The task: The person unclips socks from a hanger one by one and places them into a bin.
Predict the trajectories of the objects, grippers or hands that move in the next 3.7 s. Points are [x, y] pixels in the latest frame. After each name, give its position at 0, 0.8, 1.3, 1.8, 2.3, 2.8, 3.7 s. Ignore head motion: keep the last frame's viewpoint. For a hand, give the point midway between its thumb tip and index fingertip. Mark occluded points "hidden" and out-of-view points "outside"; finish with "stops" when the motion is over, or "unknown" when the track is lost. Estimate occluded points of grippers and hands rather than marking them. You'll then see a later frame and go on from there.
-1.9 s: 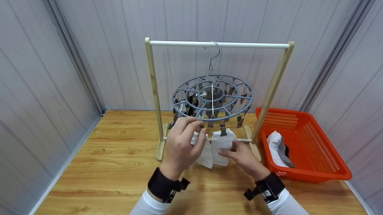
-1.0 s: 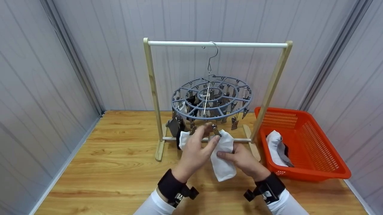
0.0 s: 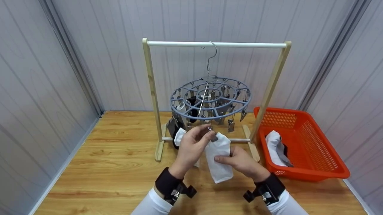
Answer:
white sock: [219, 158] [218, 157] [220, 159] [221, 159] [222, 158] [224, 159] [238, 147]
left hand: [212, 128] [210, 129] [210, 129] [209, 129] [209, 128] [207, 126] [187, 113]
right hand: [213, 155] [214, 151] [215, 153] [216, 151] [217, 152] [219, 149] [234, 136]

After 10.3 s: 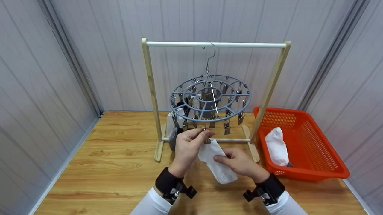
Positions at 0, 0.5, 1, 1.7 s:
white sock: [217, 162] [223, 160] [231, 156] [250, 144]
left hand: [209, 130] [208, 129] [208, 128] [192, 120]
right hand: [212, 158] [218, 156] [226, 150] [245, 132]

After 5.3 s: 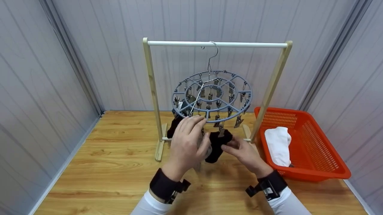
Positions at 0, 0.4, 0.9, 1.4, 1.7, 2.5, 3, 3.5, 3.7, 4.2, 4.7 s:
black sock: [218, 145] [224, 147] [225, 154] [223, 155] [221, 156] [219, 158] [218, 159] [217, 159] [217, 159] [217, 159] [225, 158]
left hand: [205, 124] [209, 127] [216, 136] [218, 133] [216, 130] [215, 130] [215, 131] stops
right hand: [222, 140] [218, 142] [217, 145] [214, 148] [213, 149] [211, 151] [211, 153] [211, 154] [211, 155] [212, 154] [218, 153]

